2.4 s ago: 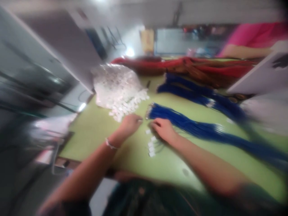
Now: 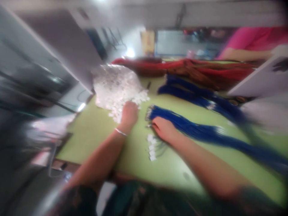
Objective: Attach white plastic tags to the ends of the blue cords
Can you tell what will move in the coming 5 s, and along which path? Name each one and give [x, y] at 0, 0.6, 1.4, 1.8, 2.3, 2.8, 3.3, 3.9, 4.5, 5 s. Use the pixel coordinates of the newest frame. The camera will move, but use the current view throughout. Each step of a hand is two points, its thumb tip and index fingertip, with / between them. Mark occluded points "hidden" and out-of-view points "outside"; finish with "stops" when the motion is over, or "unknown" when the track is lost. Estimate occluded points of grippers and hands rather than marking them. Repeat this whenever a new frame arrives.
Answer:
white plastic tag: hidden [148, 117] [154, 121] [154, 121] [154, 122] [155, 122] hidden hidden hidden hidden
left hand: [139, 110]/[140, 109] [149, 119]/[148, 117] [153, 122]/[152, 121] [153, 122]/[152, 120] [153, 122]/[153, 120] [153, 123]/[153, 122] [161, 138]/[163, 139] [129, 114]/[130, 115] [152, 119]/[152, 123] [154, 121]/[152, 123]
right hand: [153, 125]/[153, 125] [157, 122]/[156, 123] [157, 122]/[156, 124] [157, 122]/[157, 124] [158, 123]/[158, 126] [158, 124]/[157, 126] [157, 121]/[157, 123] [156, 123]/[156, 126] [158, 122]/[157, 125] [158, 124]/[157, 127]

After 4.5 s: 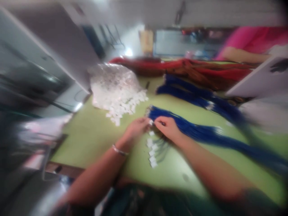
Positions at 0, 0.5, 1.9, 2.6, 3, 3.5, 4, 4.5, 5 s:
white plastic tag: [151, 122] [153, 125] [152, 135] [152, 135] [152, 135] hidden hidden hidden hidden
white plastic tag: hidden hidden hidden [140, 122] [150, 122] [152, 125] [154, 127] [150, 133] [150, 133]

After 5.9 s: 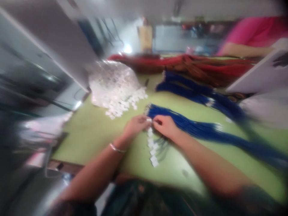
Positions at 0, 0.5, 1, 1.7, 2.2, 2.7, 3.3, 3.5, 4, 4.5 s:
white plastic tag: hidden hidden hidden hidden [134, 108] [148, 117] [150, 120] [151, 121] [150, 120] [147, 131]
left hand: [151, 122]/[150, 121] [154, 128]/[153, 128] [149, 125]/[150, 127] [132, 104]/[133, 104] [137, 108]/[137, 107] [148, 117]/[147, 118] [149, 120]/[149, 119] [149, 121]/[149, 120] [149, 125]/[149, 126] [131, 110]/[126, 109]
right hand: [155, 123]/[154, 125] [154, 121]/[155, 125] [150, 124]/[149, 122] [153, 118]/[152, 118] [153, 116]/[153, 117] [153, 119]/[151, 121] [153, 122]/[153, 123] [153, 123]/[153, 124] [152, 123]/[154, 125] [153, 121]/[151, 119]

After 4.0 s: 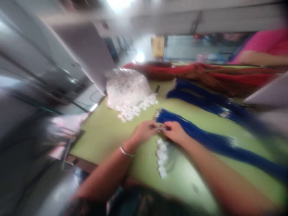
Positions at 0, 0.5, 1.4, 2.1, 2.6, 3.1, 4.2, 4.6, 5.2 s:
white plastic tag: [160, 127] [156, 137] [156, 137] [156, 137] [156, 137] [156, 137] hidden hidden hidden
white plastic tag: hidden hidden [160, 126] [159, 124] [160, 124] [160, 125] [154, 136] [154, 136] hidden
left hand: [158, 131]/[158, 132] [141, 114]/[137, 113] [160, 127]/[159, 128] [159, 126]/[158, 124] [160, 126]/[157, 125] [159, 128]/[158, 126] [139, 113]/[142, 113] [157, 123]/[155, 121] [159, 122]/[157, 127]
right hand: [162, 129]/[163, 132] [163, 128]/[161, 125] [163, 127]/[162, 128] [165, 123]/[164, 125] [164, 125]/[165, 127] [163, 127]/[163, 129] [164, 126]/[163, 127] [165, 125]/[165, 127] [164, 129]/[164, 130]

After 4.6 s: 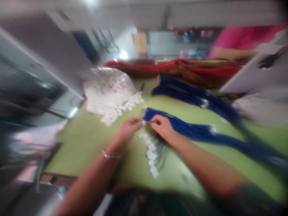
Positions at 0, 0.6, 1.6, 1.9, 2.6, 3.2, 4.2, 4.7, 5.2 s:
white plastic tag: [144, 122] [145, 124] [146, 126] [147, 126] [143, 134] [143, 134] hidden hidden hidden
white plastic tag: hidden hidden hidden hidden hidden [141, 125] [146, 125] [147, 127] hidden
left hand: [143, 123]/[141, 120] [145, 121]/[145, 126] [147, 123]/[146, 127] [147, 123]/[146, 128] [114, 121]/[115, 121] [140, 122]/[141, 122] [146, 127]/[144, 125] [147, 130]/[147, 129] [123, 121]/[126, 120]
right hand: [151, 123]/[152, 125] [151, 127]/[152, 129] [150, 128]/[151, 129] [150, 128]/[152, 130] [149, 122]/[148, 123] [150, 124]/[149, 127] [150, 127]/[150, 129] [151, 124]/[151, 127] [148, 128]/[149, 129]

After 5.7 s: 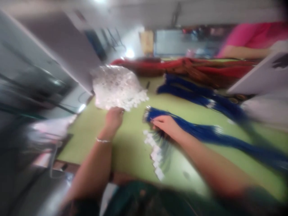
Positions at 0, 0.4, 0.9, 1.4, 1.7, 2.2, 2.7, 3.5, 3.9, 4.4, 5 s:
white plastic tag: hidden [147, 120] [148, 122] [150, 123] [150, 127] hidden hidden hidden hidden hidden hidden
white plastic tag: hidden [114, 121] [114, 121] [114, 121] [114, 121] [114, 121] [114, 121] [132, 122] [140, 122] [147, 122] [147, 120]
left hand: [123, 112]/[125, 111] [148, 121]/[147, 119] [148, 121]/[149, 121] [150, 122]/[150, 122] [151, 126]/[150, 128] [146, 117]/[148, 119] [134, 111]/[137, 110] [125, 121]/[128, 125] [142, 123]/[143, 124] [147, 122]/[148, 122] [147, 118]/[147, 122]
right hand: [154, 123]/[152, 126] [154, 124]/[152, 126] [154, 124]/[152, 127] [154, 126]/[154, 129] [153, 128]/[155, 132] [151, 125]/[151, 123] [150, 127]/[150, 126] [151, 120]/[151, 121] [152, 121]/[152, 121] [152, 117]/[153, 119] [151, 121]/[153, 123]

